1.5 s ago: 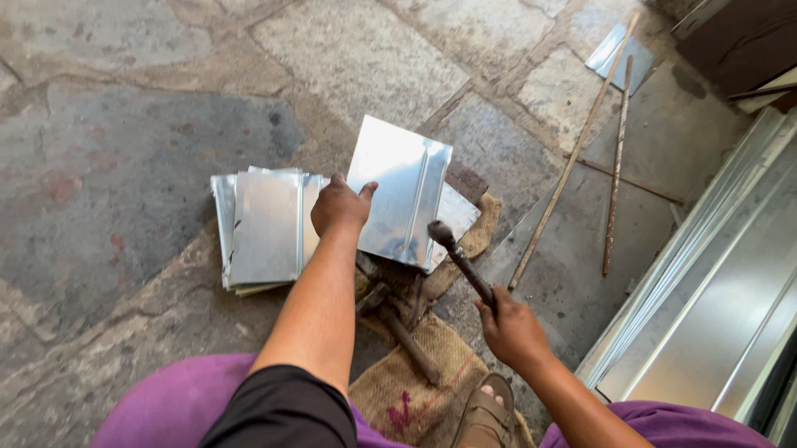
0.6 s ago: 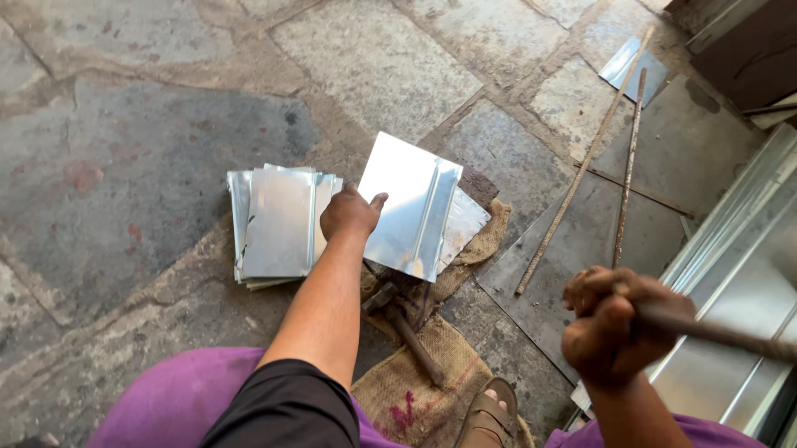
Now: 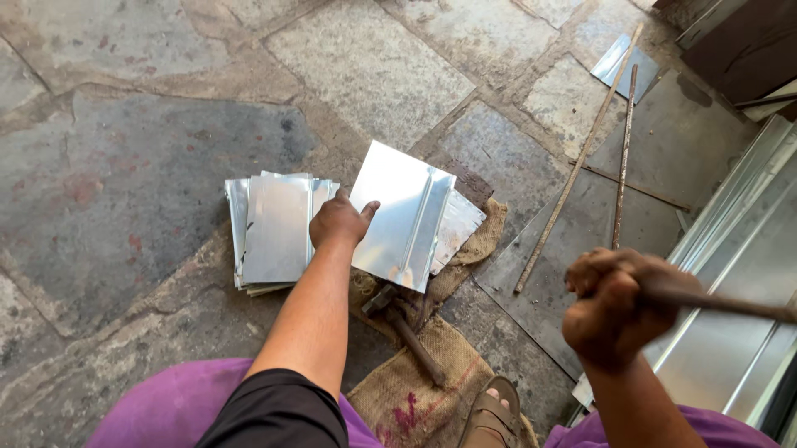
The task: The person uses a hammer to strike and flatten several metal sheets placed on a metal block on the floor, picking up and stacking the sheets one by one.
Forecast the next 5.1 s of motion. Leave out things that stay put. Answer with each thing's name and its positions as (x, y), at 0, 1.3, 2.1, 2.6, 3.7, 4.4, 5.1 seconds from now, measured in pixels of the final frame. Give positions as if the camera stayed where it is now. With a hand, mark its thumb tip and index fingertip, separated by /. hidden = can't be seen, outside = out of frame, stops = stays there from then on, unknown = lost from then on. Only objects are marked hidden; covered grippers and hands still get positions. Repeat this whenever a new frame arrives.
ball-peen hammer: (735, 306) (718, 343) (475, 240) (612, 262) (615, 166) (587, 224) (480, 229)
ridged metal sheet: (401, 217) (393, 228) (393, 227) (393, 234) (387, 239) (391, 236) (395, 229)
left hand: (379, 205)/(340, 197) (377, 215)/(338, 209) (379, 216)/(343, 211) (374, 221)/(338, 216) (365, 225)/(333, 214) (368, 223)/(335, 213) (372, 220)/(341, 213)
right hand: (610, 284)/(602, 280) (559, 280)/(557, 271) (489, 278)/(487, 278) (535, 260)/(536, 251) (550, 227)/(547, 233) (539, 249)/(536, 255) (500, 261)/(505, 262)

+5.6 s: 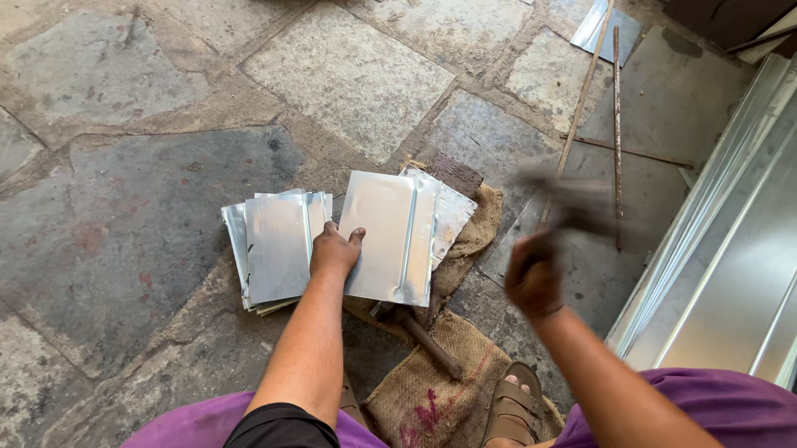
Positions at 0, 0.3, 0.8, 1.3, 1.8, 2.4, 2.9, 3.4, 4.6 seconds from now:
ball-peen hammer: (563, 221) (514, 183) (458, 240) (507, 216) (579, 211) (578, 225) (637, 187) (551, 180) (542, 180)
left hand: (363, 230)/(331, 227) (362, 229)/(331, 226) (361, 228)/(331, 226) (360, 229)/(330, 227) (362, 228)/(330, 226) (370, 230)/(331, 223) (375, 234)/(334, 208) (379, 232)/(336, 205) (380, 234)/(340, 208)
right hand: (518, 238)/(518, 248) (510, 237)/(514, 239) (478, 266)/(477, 263) (499, 245)/(501, 245) (518, 237)/(526, 236) (517, 239)/(523, 243) (552, 229)/(558, 231) (525, 233)/(533, 232) (526, 236)/(534, 234)

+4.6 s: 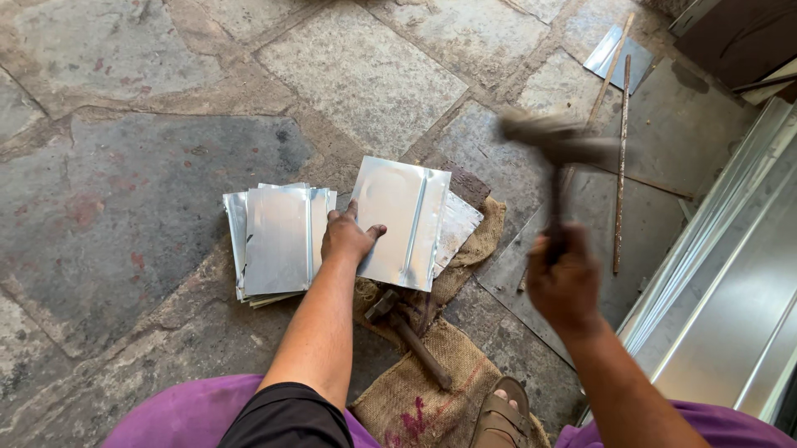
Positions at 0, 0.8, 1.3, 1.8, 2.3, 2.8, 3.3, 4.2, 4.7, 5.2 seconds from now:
ball-peen hammer: (558, 187) (578, 242) (660, 214) (557, 198) (502, 230) (488, 247) (474, 262) (559, 216) (529, 217) (493, 243)
ridged metal sheet: (400, 223) (397, 219) (398, 219) (397, 216) (397, 215) (396, 212) (393, 209) (393, 206) stops
left hand: (387, 231)/(349, 201) (388, 230)/(348, 198) (389, 229)/(347, 201) (389, 227)/(348, 200) (387, 223)/(347, 198) (386, 220)/(345, 196) (386, 220)/(344, 197) (383, 216)/(341, 196) stops
right hand: (538, 241)/(545, 240) (525, 264)/(531, 266) (564, 247)/(566, 253) (542, 251)/(548, 250) (520, 275)/(522, 269) (510, 296)/(509, 289) (506, 292)/(505, 279) (541, 262)/(548, 258) (532, 266)/(538, 261) (519, 288)/(521, 283)

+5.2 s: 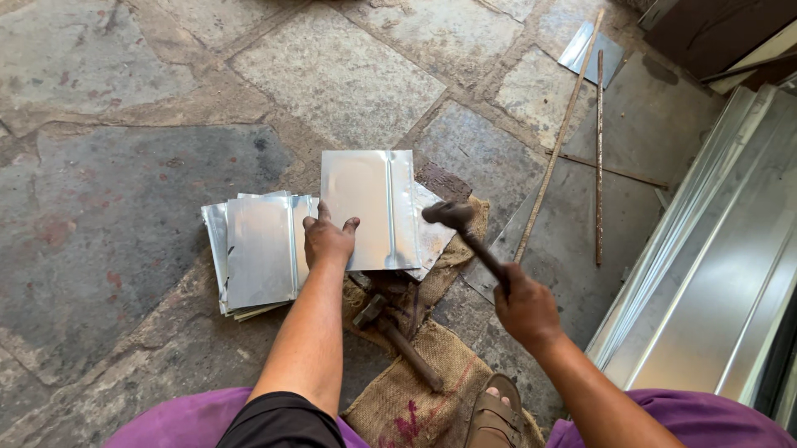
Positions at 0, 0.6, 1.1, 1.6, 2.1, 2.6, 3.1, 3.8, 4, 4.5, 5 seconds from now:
ball-peen hammer: (474, 244) (466, 278) (505, 205) (484, 214) (575, 154) (610, 186) (605, 177) (503, 192) (452, 247) (449, 252) (448, 262)
ridged metal sheet: (369, 210) (372, 206) (376, 246) (375, 249) (402, 177) (389, 239) (380, 225) (382, 225) (383, 223) (379, 223) (377, 226)
left hand: (361, 221)/(318, 202) (363, 217)/(321, 198) (363, 247)/(325, 216) (361, 252)/(321, 221) (371, 185)/(368, 182) (323, 211)/(310, 205) (361, 221)/(326, 214) (375, 224)/(329, 208) (374, 223)/(332, 209) (371, 222)/(328, 212) (366, 222)/(333, 219)
right hand: (501, 286)/(503, 281) (498, 306)/(497, 292) (500, 248)/(506, 244) (498, 257)/(498, 244) (538, 202)/(538, 211) (576, 203)/(576, 216) (580, 206)/(588, 189) (492, 225)/(497, 204) (458, 253)/(463, 236) (455, 265)/(454, 251) (459, 278)/(458, 263)

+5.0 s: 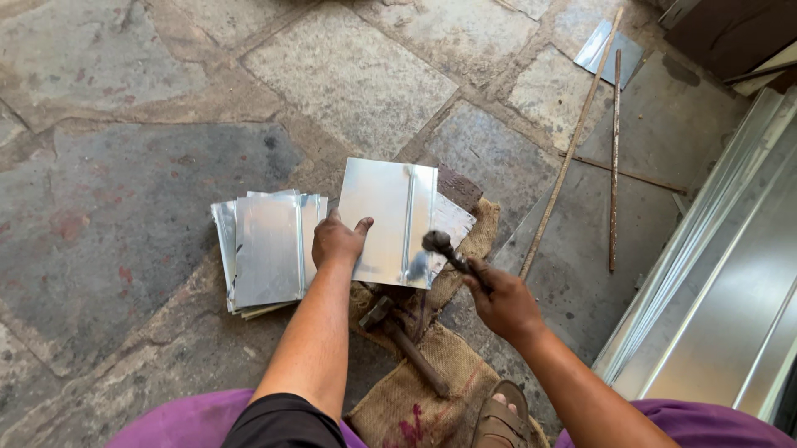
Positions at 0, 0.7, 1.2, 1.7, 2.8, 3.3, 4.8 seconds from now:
ball-peen hammer: (457, 261) (476, 246) (460, 244) (461, 230) (455, 205) (491, 228) (488, 362)
ridged metal sheet: (386, 223) (391, 232) (385, 239) (382, 253) (372, 217) (305, 186) (347, 175)
left hand: (374, 219)/(342, 214) (375, 229)/(337, 214) (371, 235)/(332, 217) (371, 242)/(336, 221) (322, 212)/(309, 204) (228, 206)/(220, 193) (331, 169)/(326, 174)
right hand: (468, 279)/(467, 263) (469, 263)/(464, 248) (466, 247)/(465, 238) (469, 247)/(467, 243) (476, 230)/(477, 237) (478, 268)/(491, 259) (480, 358)/(480, 326)

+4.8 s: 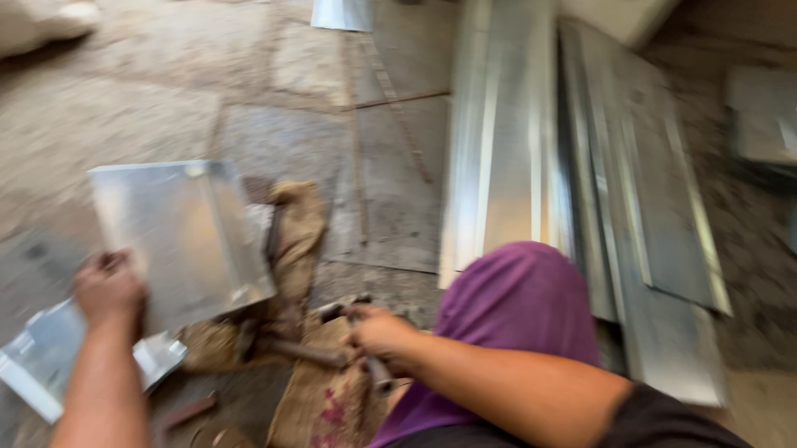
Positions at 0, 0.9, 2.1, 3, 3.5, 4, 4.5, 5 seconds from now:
ball-peen hammer: (361, 339) (389, 316) (345, 327) (369, 336) (365, 333) (355, 309) (343, 224) (336, 235)
ridged metal sheet: (184, 239) (87, 280) outside outside outside hidden hidden hidden
ridged metal sheet with black mark: (81, 355) (81, 355) (81, 355) (95, 358) (103, 342) (66, 265) (177, 258) (178, 243)
left hand: (121, 253)/(123, 260) outside/(3, 346) (5, 427)/(0, 447) (115, 383)/(89, 405) (118, 366)/(102, 393) (68, 296)/(70, 308) (185, 264)/(147, 281) (194, 250)/(150, 258)
right hand: (348, 341)/(344, 311) (385, 324)/(375, 321) (352, 332)/(346, 333) (379, 350)/(371, 346) (367, 347)/(364, 346) (351, 329)/(344, 316) (314, 255)/(309, 224) (280, 257)/(266, 248)

